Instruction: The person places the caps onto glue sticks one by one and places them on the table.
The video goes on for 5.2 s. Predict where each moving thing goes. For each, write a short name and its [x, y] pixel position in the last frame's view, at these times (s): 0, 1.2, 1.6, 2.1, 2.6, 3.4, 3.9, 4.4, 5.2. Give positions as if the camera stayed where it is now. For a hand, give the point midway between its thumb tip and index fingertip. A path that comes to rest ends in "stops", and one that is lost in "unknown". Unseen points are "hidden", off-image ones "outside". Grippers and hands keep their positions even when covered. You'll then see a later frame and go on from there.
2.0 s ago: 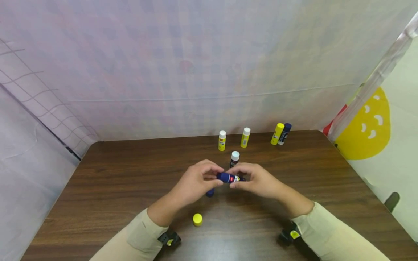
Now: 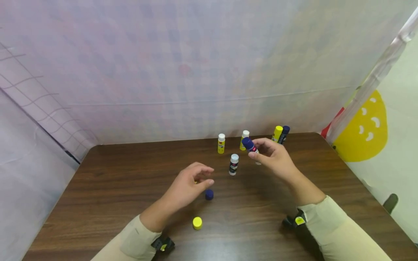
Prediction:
dark blue glue stick with cap: [252, 148] [277, 140] [286, 138] [292, 138] [296, 138] [294, 139] [292, 139] stops
left hand: [220, 175] [216, 176] [214, 178] [209, 183] [209, 186] [210, 194] [211, 200] [212, 208] [212, 219]
right hand: [255, 150] [280, 138] [287, 136] [294, 135] [298, 135] [297, 136] [296, 136] stops

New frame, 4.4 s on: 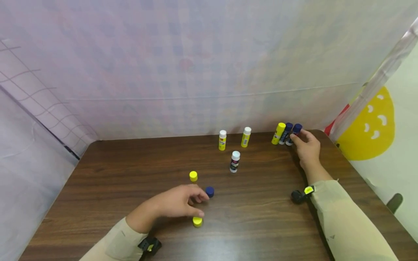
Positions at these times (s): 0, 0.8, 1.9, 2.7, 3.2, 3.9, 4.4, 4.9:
yellow cap: [197, 221] [197, 221] [198, 216] [198, 215] [199, 215] [201, 210] [202, 206] [203, 203]
left hand: [213, 206] [211, 217] [207, 218] [207, 217] [208, 217] [210, 211] [212, 207] [212, 204]

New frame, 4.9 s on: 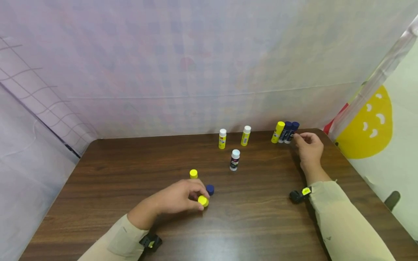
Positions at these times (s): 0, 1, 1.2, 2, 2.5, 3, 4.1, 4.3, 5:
yellow cap: [203, 201] [206, 185] [207, 184] [206, 177] stops
left hand: [212, 202] [216, 186] [217, 184] [215, 178] stops
right hand: [300, 135] [286, 130] [277, 128] [258, 126] [253, 128] [251, 130] stops

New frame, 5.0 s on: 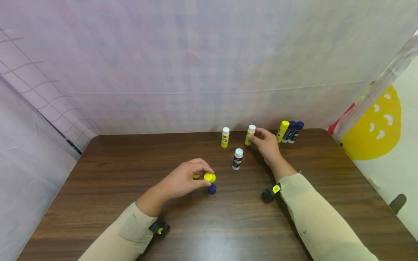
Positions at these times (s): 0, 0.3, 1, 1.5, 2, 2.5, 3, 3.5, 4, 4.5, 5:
yellow cap: [210, 177] [209, 176] [209, 176] [209, 175] [209, 174] [208, 171] [207, 168] [206, 164] [204, 162] stops
yellow glue stick: [250, 135] [251, 135] [254, 137] [254, 136] [255, 137] [256, 141] [252, 142] [251, 143] [247, 146] [244, 149] [241, 152]
left hand: [218, 178] [218, 177] [217, 177] [217, 176] [217, 175] [217, 173] [216, 169] [214, 164] stops
right hand: [255, 132] [256, 132] [259, 133] [259, 133] [259, 133] [259, 136] [256, 137] [254, 139] [249, 142] [246, 145] [243, 149]

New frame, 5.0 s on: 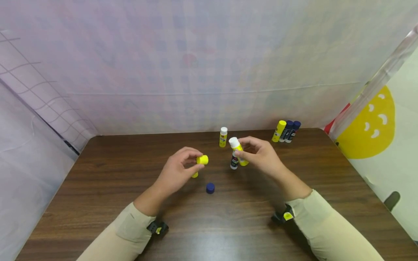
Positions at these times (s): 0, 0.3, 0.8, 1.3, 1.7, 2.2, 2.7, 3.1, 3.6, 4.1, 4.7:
yellow cap: [202, 159] [203, 159] [203, 159] [204, 160] [205, 160] [206, 161] [207, 162] [209, 164] [210, 166] [211, 167] [213, 168]
yellow glue stick: [239, 152] [237, 154] [235, 157] [232, 159] [230, 161] [228, 163] [226, 165] [225, 167] stops
left hand: [210, 161] [209, 161] [210, 161] [211, 161] [211, 161] [213, 162] [214, 163] [215, 164] [216, 166] [217, 167] [219, 169]
right hand: [241, 149] [239, 150] [236, 154] [233, 157] [231, 160] [228, 163] [227, 166] [225, 167] stops

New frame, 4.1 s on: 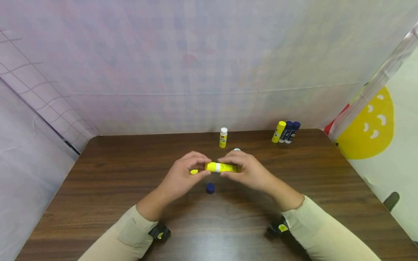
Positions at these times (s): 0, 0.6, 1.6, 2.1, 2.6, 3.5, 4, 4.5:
yellow cap: [211, 167] [213, 169] [213, 167] [213, 166] [215, 161] [234, 136] [245, 127] [254, 121]
yellow glue stick: [226, 168] [227, 169] [227, 168] [227, 167] [229, 163] [245, 143] [253, 137] [261, 131]
left hand: [217, 167] [219, 169] [219, 168] [218, 167] [220, 162] [227, 158] [228, 165] [227, 170]
right hand: [225, 168] [224, 170] [225, 168] [225, 167] [228, 163] [246, 142] [254, 135] [262, 127]

